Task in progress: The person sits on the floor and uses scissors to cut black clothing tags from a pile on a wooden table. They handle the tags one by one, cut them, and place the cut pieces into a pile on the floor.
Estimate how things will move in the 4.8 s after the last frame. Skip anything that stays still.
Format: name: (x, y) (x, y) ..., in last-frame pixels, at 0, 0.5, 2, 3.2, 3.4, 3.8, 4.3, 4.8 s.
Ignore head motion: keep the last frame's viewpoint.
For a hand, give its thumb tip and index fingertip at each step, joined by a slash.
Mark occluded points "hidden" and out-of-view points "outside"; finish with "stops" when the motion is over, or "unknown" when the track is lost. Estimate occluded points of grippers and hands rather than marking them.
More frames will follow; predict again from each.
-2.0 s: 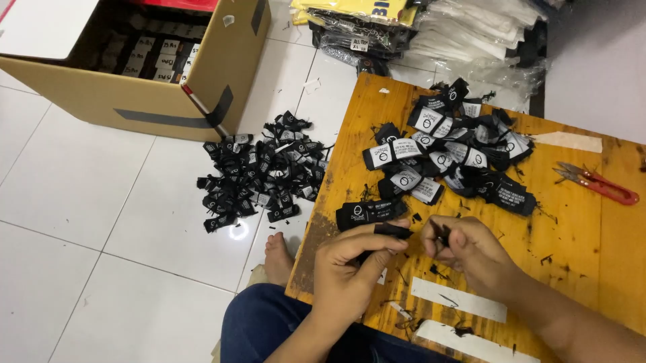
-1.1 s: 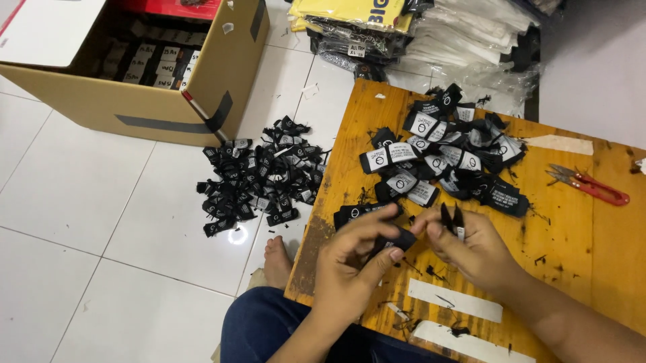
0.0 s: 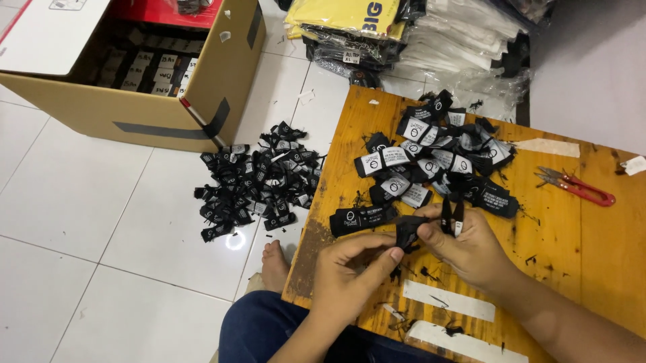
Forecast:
black thread snips: (452, 217) (445, 227) outside outside outside outside outside outside
bundle of black clothing tags: (406, 236) (400, 240) outside outside outside hidden hidden hidden
left hand: (398, 252)/(398, 242) (381, 241)/(384, 239) outside outside outside (326, 360)/(303, 331) outside outside/(419, 343)
right hand: (420, 227)/(414, 232) (405, 252)/(432, 255) outside outside outside outside outside outside

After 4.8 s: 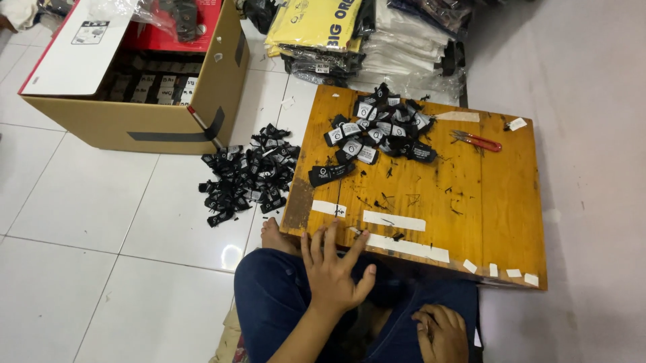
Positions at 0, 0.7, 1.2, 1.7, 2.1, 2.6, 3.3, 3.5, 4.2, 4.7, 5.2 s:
black thread snips: (427, 326) (460, 313) (400, 237) (391, 239) (380, 237) (375, 235) (373, 237) (375, 232) (377, 234) (375, 235) (368, 236)
left hand: (373, 263)/(368, 230) (292, 277)/(266, 254) (336, 256)/(340, 242) (362, 238)/(361, 235) (361, 239)/(362, 239) (358, 237)/(360, 237) (351, 237)/(351, 238) (338, 244)/(330, 252) (364, 245)/(365, 244) (360, 247)/(361, 250) (359, 247)/(358, 249)
right hand: (421, 327)/(412, 317) (446, 307)/(432, 319) (411, 243)/(388, 230) (395, 218)/(414, 243) (379, 213)/(403, 239) (373, 210)/(396, 233) (378, 212)/(397, 238) (384, 206)/(400, 238) (382, 209)/(400, 237) (372, 215)/(398, 228) (364, 222)/(387, 226)

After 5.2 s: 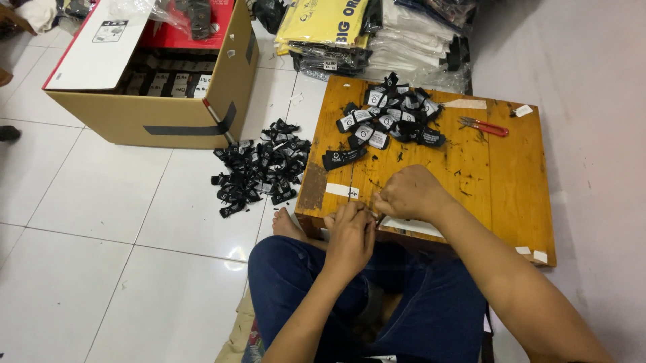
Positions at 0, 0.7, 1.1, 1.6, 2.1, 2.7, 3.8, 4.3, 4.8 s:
black thread snips: (381, 215) (412, 200) (414, 198) (424, 187) (425, 180) (427, 178) (439, 314) (476, 314) (422, 309)
bundle of black clothing tags: (344, 156) (344, 156) (344, 156) (344, 156) (344, 156) (352, 163) (382, 312) (391, 312) (390, 309)
left hand: (372, 223)/(372, 225) (386, 219)/(325, 184) (370, 211)/(332, 184) (253, 245)/(257, 276) (267, 222)/(262, 236) (348, 172)/(348, 177) (393, 310)/(391, 304) (394, 296)/(411, 301) (391, 293)/(407, 296)
right hand: (376, 201)/(399, 206) (425, 183)/(440, 210) (427, 179)/(441, 209) (398, 212)/(417, 187) (423, 185)/(431, 188) (422, 184)/(429, 189) (397, 306)/(432, 325) (435, 293)/(455, 317) (431, 297)/(436, 323)

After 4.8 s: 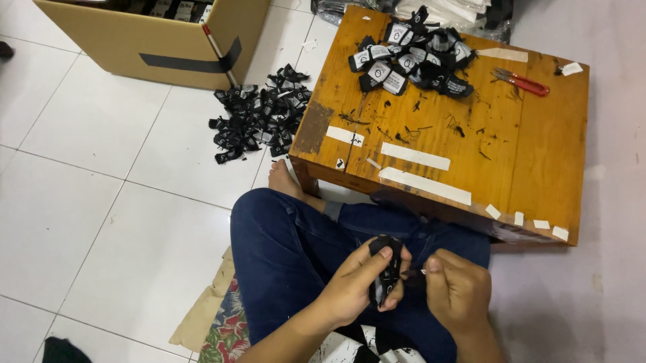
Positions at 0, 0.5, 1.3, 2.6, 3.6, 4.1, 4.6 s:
black thread snips: (422, 272) (419, 270) (415, 269) (406, 269) (406, 271) (403, 266) (400, 265)
left hand: (389, 250)/(406, 256) (396, 257)/(418, 263) (393, 249)/(413, 266) (389, 243)/(406, 264) (386, 239)/(398, 260) (394, 238)/(395, 261) (393, 240)/(407, 264)
right hand: (435, 258)/(435, 289) (430, 256)/(438, 290) (425, 254)/(430, 287) (416, 254)/(425, 287) (413, 258)/(426, 288) (412, 251)/(425, 289) (414, 252)/(424, 288)

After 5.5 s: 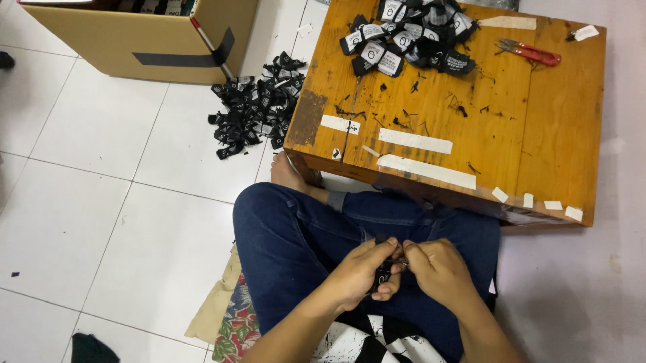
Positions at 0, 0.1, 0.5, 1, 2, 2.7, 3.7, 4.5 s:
black thread snips: (403, 264) (403, 264) (402, 264) (402, 264) (427, 250) (436, 250) (426, 198) (393, 73)
bundle of black clothing tags: (382, 272) (381, 272) (381, 271) (382, 270) (383, 260) (383, 264) (375, 207) (330, 77)
left hand: (398, 238)/(396, 261) (397, 238)/(398, 262) (396, 239)/(395, 263) (399, 240)/(396, 267) (367, 226)/(399, 262) (397, 248)/(413, 267) (372, 172)/(379, 155) (347, 77)/(350, 84)
right hand: (407, 243)/(400, 269) (407, 243)/(415, 277) (406, 246)/(418, 277) (407, 247)/(425, 275) (390, 262)/(401, 240) (400, 252)/(401, 243) (399, 188)/(401, 192) (367, 81)/(358, 79)

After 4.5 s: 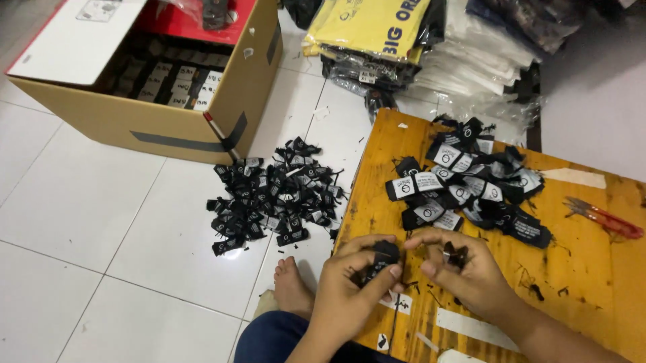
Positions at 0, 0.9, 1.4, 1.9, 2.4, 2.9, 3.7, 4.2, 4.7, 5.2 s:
black thread snips: (454, 256) (439, 244) (405, 257) (406, 266) stops
bundle of black clothing tags: (376, 264) (371, 265) (358, 261) (361, 265) (362, 263) (361, 262) (363, 263) stops
left hand: (400, 269)/(404, 277) (389, 262)/(398, 261) (374, 260)/(383, 256) (380, 264)/(385, 253) (377, 258)/(383, 253) (378, 259)/(384, 251) (381, 260)/(388, 253) (383, 261)/(389, 255) (387, 264)/(392, 255) (389, 265)/(394, 257)
right hand: (420, 262)/(405, 249) (406, 260)/(405, 265) (411, 256)/(408, 280) (408, 257)/(410, 288) (405, 256)/(412, 289) stops

